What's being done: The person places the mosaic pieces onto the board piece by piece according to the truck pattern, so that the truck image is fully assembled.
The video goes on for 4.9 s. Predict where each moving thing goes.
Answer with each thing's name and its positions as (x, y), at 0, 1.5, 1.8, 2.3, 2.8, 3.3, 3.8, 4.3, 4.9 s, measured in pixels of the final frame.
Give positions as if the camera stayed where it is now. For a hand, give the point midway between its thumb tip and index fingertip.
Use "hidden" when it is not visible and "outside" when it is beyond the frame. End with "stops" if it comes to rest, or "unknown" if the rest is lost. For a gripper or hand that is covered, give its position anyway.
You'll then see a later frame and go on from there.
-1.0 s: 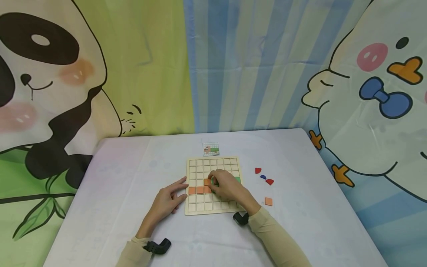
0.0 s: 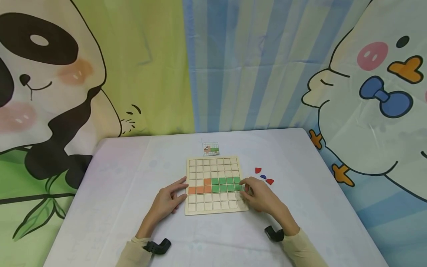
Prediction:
orange square tile: hidden (268, 200) (264, 196) (249, 189) (228, 187) (214, 178) (208, 176) stops
right hand: (238, 191) (268, 203) (264, 200) (249, 193) (227, 190) (212, 180) (206, 177) (205, 176) (216, 173)

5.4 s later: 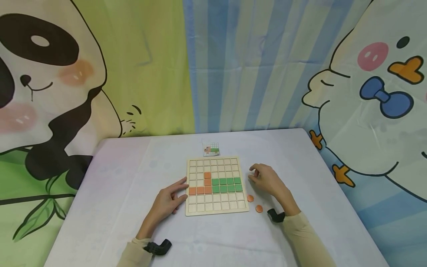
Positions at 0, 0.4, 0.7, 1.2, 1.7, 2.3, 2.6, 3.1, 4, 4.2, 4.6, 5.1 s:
red quarter-circle tile: (271, 182) (271, 182) (271, 182) (270, 182) (264, 180) (224, 176) (208, 176) (201, 175) stops
right hand: (248, 175) (269, 184) (271, 185) (271, 185) (265, 181) (223, 178) (208, 177) (200, 176) (210, 172) (225, 169) (252, 171) (256, 173)

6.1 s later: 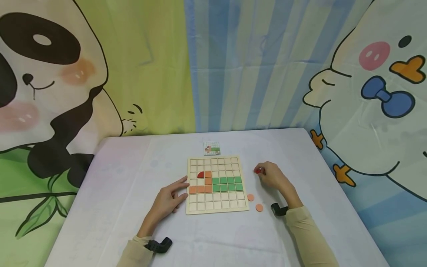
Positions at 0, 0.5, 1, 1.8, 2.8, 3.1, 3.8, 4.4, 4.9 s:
red quarter-circle tile: (258, 171) (259, 170) (258, 172) (254, 171) (209, 180) (199, 183) (194, 182) stops
right hand: (256, 174) (257, 173) (257, 174) (254, 174) (209, 183) (199, 185) (193, 183) (192, 182) (226, 172)

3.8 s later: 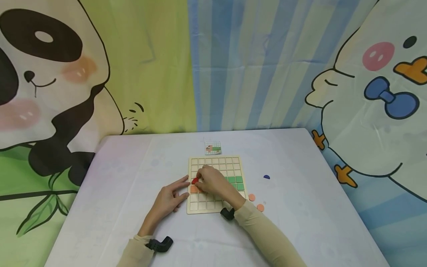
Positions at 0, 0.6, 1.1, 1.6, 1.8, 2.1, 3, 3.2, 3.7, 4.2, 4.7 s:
blue semicircle tile: (267, 177) (267, 177) (267, 177) (266, 176) (266, 176) (266, 176) (266, 176) (266, 176) (256, 173) (240, 176) (224, 178)
right hand: (194, 182) (193, 181) (227, 172) (260, 177) (265, 178) (266, 179) (266, 179) (266, 179) (256, 176) (238, 178) (223, 181)

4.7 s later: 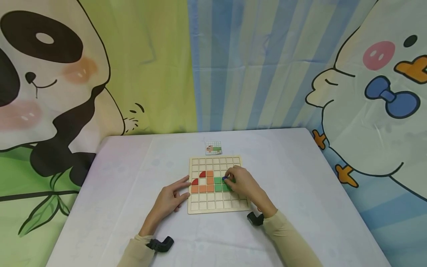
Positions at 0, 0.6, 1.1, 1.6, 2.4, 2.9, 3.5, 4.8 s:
blue semicircle tile: (225, 178) (209, 179) (202, 180) stops
right hand: (223, 181) (207, 182) (200, 182) (200, 182) (222, 183) (248, 195) (252, 200) (251, 198)

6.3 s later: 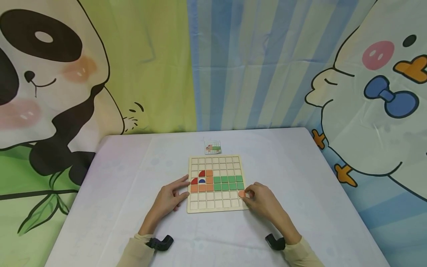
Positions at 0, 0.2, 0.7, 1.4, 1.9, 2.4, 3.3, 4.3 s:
orange round tile: hidden hidden hidden (260, 206) (260, 207) (260, 205) (246, 200) (210, 196)
right hand: (243, 198) (248, 200) (256, 205) (259, 210) (259, 210) (258, 209) (244, 204) (208, 198)

